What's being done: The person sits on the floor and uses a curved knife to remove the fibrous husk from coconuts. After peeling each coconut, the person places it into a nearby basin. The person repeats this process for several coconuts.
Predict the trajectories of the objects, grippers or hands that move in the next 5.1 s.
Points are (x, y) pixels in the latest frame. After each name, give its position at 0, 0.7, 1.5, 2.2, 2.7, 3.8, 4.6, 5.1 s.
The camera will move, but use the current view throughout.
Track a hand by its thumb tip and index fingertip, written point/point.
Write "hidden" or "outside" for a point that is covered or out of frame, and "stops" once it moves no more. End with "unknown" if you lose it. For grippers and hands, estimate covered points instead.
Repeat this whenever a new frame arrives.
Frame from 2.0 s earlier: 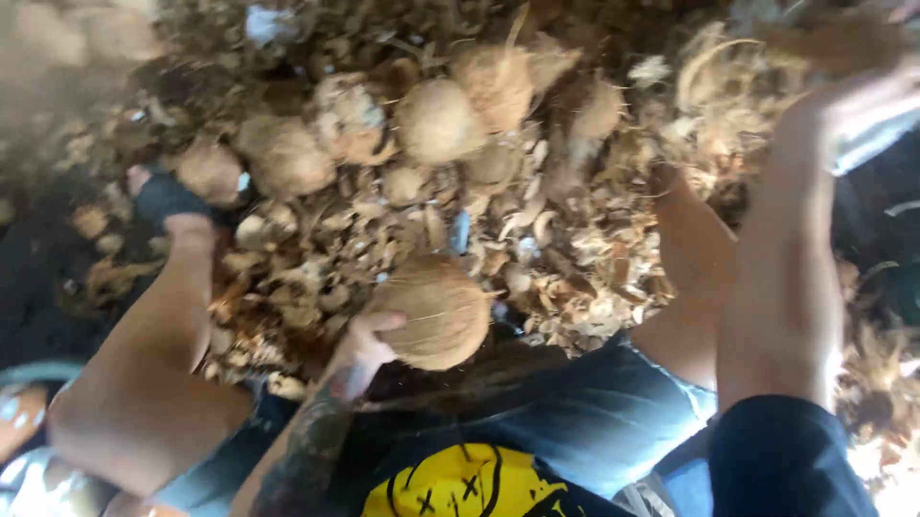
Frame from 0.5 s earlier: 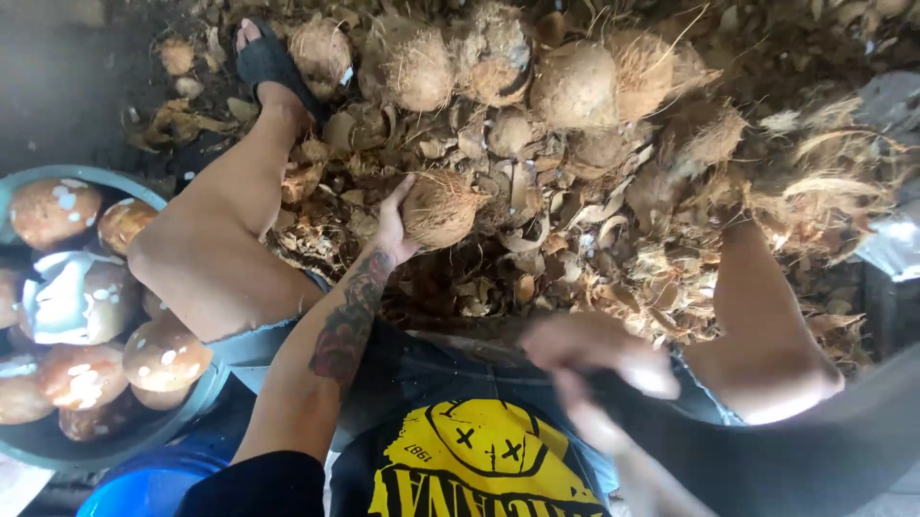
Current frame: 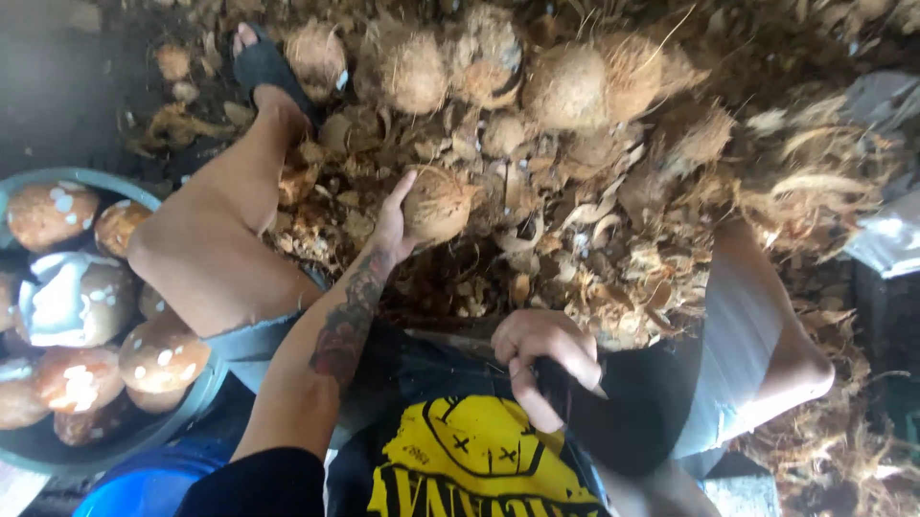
coconut with pale brown kernel: (436, 205) (437, 221) (423, 197) (439, 190) (444, 205) (419, 200) (427, 206) (437, 226)
curved knife with purple handle: (661, 395) (684, 446) (521, 260) (542, 244) (513, 252) (535, 249) (697, 378) (642, 320)
left hand: (420, 172)/(434, 179) (411, 181)/(443, 189) (371, 165)/(408, 155) (409, 174)/(415, 170) (422, 175)/(433, 180) (368, 161)/(414, 160) (402, 171)/(427, 178) (414, 187)/(435, 197)
right hand: (499, 354)/(497, 356) (528, 339)/(530, 356) (509, 321)/(508, 338) (520, 313)/(518, 323) (499, 317)/(499, 339) (521, 313)/(511, 321) (530, 311)/(531, 315) (542, 320)/(538, 324)

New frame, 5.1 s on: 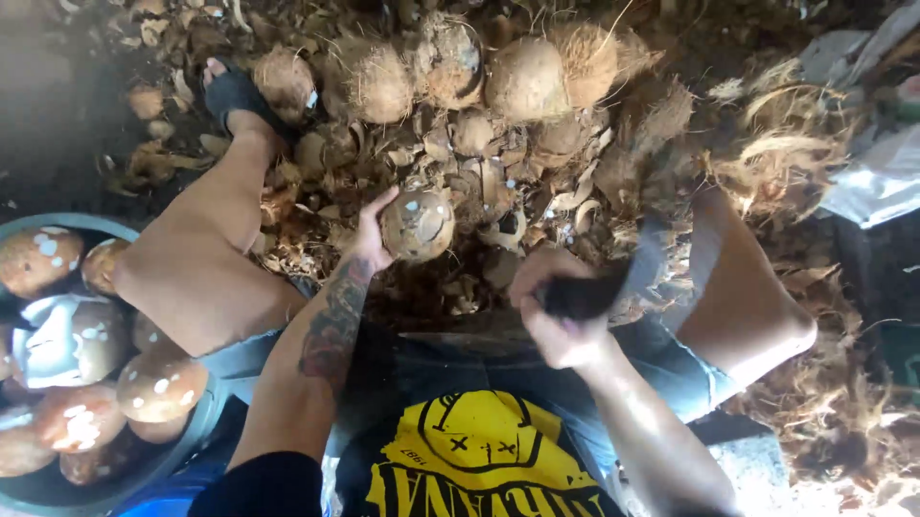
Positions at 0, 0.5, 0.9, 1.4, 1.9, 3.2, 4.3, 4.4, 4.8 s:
coconut with pale brown kernel: (417, 225) (414, 194) (404, 190) (419, 205) (410, 202) (432, 198) (420, 186) (427, 195) (423, 187)
curved knife with purple handle: (618, 287) (556, 231) (528, 249) (474, 249) (494, 264) (700, 222) (584, 231) (719, 350) (500, 230)
left hand: (388, 189)/(412, 197) (374, 167)/(408, 162) (360, 164)/(388, 156) (403, 175)/(412, 174) (376, 167)/(406, 171) (408, 178)/(417, 184) (382, 178)/(407, 163) (413, 183)/(407, 170) (397, 171)/(410, 166)
right hand: (523, 300)/(519, 304) (514, 293)/(516, 318) (503, 291)/(503, 308) (479, 308)/(485, 310) (495, 302)/(498, 312) (528, 286)/(531, 288) (521, 287)/(520, 303) (524, 297)/(527, 299) (478, 299)/(488, 308)

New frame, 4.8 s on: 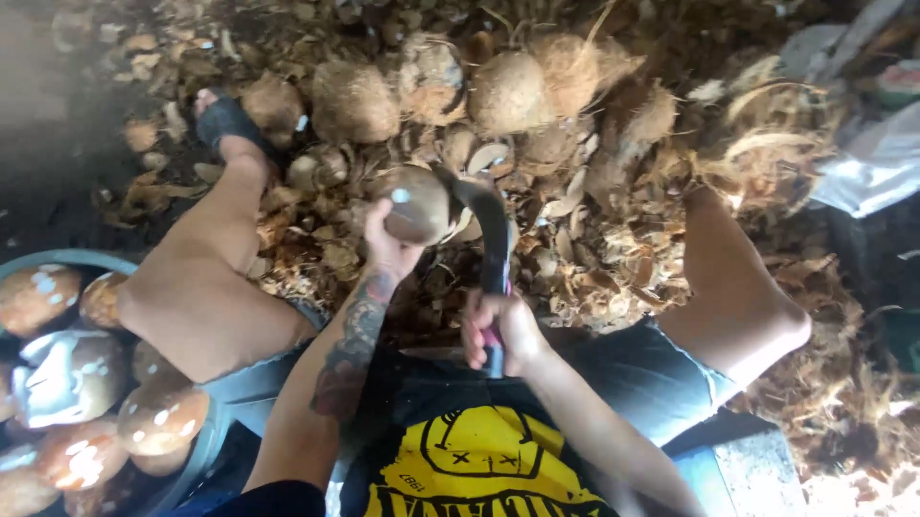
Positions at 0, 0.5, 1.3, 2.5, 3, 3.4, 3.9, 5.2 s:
coconut with pale brown kernel: (415, 205) (404, 228) (411, 230) outside outside outside stops
curved knife with purple handle: (493, 244) (710, 408) (473, 215) hidden hidden hidden hidden (422, 230)
broken coconut with white flesh: (69, 378) (69, 378) (69, 378) (19, 398) (76, 365) (57, 374) stops
left hand: (388, 191)/(402, 184) (359, 203)/(397, 200) (384, 204)/(407, 201) outside (30, 314)/outside outside (172, 101)/(176, 33) (366, 247)/(354, 240)
right hand: (475, 314)/(485, 322) (520, 347)/(520, 354) (483, 285)/(498, 268) (4, 365)/outside (128, 352)/(91, 345) (80, 317)/(45, 303) outside (432, 219)/(490, 188)

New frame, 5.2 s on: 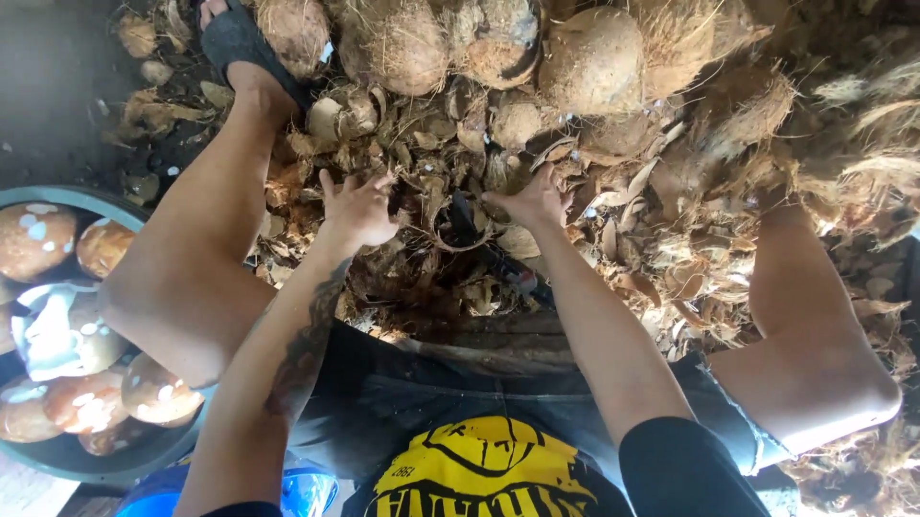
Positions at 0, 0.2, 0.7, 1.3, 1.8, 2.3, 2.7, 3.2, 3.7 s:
coconut with reddish brown kernel: hidden hidden hidden (521, 190) (521, 186) (531, 229) (506, 281) (494, 234) (493, 192)
left hand: (401, 218)/(387, 204) (406, 208)/(396, 186) (428, 212)/(419, 182) (427, 209)/(422, 176) (441, 208)/(435, 176) (529, 236)/(531, 159) (512, 255)/(534, 209) (456, 211)/(493, 186) (492, 200)/(471, 132)
right hand: (479, 196)/(550, 164) (485, 204)/(547, 169) (494, 191)/(517, 176) (542, 211)/(586, 202) (500, 187)/(543, 170) (539, 227)/(585, 174) (571, 211)/(541, 261) (704, 178)/(652, 222) (715, 141)/(701, 170)

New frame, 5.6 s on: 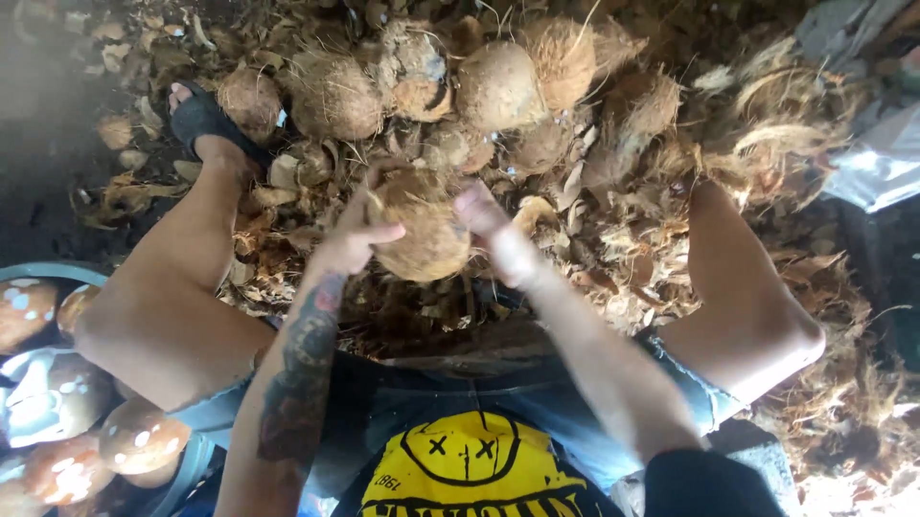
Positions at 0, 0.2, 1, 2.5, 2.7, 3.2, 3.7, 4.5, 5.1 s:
curved knife with purple handle: (492, 292) (485, 282) (470, 261) (440, 276) (439, 267) (482, 295) (447, 268) (492, 288) (466, 292)
coconut with reddish brown kernel: (420, 227) (396, 229) (349, 212) (405, 237) (399, 214) (386, 217) (394, 218) (387, 219) (382, 230)
left hand: (358, 187)/(379, 163) (336, 180)/(403, 183) (286, 187)/(341, 176) (381, 214)/(383, 203) (355, 196)/(385, 183) (337, 192)/(367, 180) (359, 202)/(376, 197) (332, 196)/(369, 183) (330, 194)/(369, 188)
right hand: (470, 170)/(463, 180) (436, 223)/(434, 184) (486, 302)/(480, 261) (462, 351)/(468, 369) (419, 346)/(425, 352) (472, 339)/(474, 354) (467, 338)/(472, 359) (482, 315)/(487, 332) (471, 332)/(477, 335)

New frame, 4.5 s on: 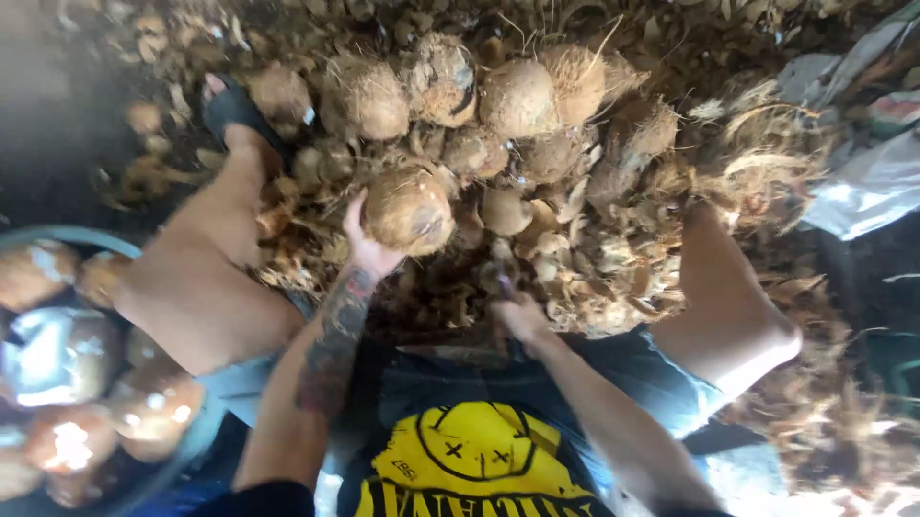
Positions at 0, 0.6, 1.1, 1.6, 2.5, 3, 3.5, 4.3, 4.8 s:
curved knife with purple handle: (503, 280) (479, 281) (471, 259) (630, 427) (504, 264) (509, 262) (466, 270) (538, 190) (514, 234)
coconut with reddish brown kernel: (408, 210) (405, 219) (407, 212) (418, 230) (400, 224) (404, 214) (407, 225) (402, 196) (405, 205)
left hand: (362, 182)/(393, 177) (362, 179)/(394, 180) (367, 185)/(396, 183) (389, 205)/(403, 207) (339, 175)/(387, 168) (350, 182)/(387, 181) (369, 186)/(391, 189) (347, 177)/(373, 162) (355, 180)/(388, 168)
right hand: (491, 307)/(495, 323) (480, 321)/(486, 325) (481, 316)/(485, 325) (505, 320)/(509, 333) (503, 307)/(504, 317) (501, 306)/(501, 315) (474, 329)/(480, 325) (509, 287)/(509, 299) (503, 302)/(502, 324)

